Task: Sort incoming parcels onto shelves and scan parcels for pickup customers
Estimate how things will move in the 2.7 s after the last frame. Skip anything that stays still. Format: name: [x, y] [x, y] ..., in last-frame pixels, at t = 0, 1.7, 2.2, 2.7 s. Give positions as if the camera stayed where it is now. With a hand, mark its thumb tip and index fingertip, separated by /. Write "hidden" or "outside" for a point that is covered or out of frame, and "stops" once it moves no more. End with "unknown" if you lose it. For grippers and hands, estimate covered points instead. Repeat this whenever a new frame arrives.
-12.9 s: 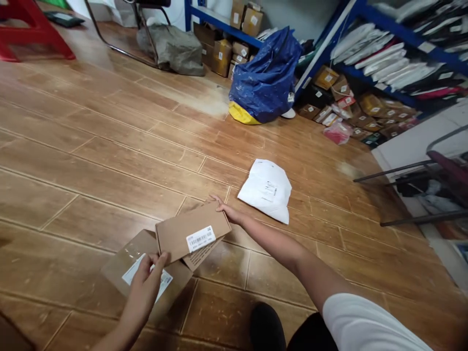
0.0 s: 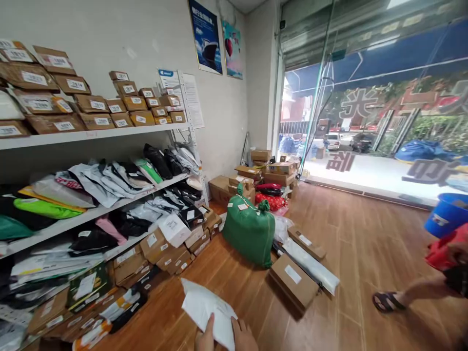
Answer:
white plastic mailer: [210, 312] [186, 153] [188, 150] [184, 148]
right hand: [241, 340]/[231, 319] [194, 156]/[193, 154] [196, 156]/[193, 153] [191, 153]/[190, 153]

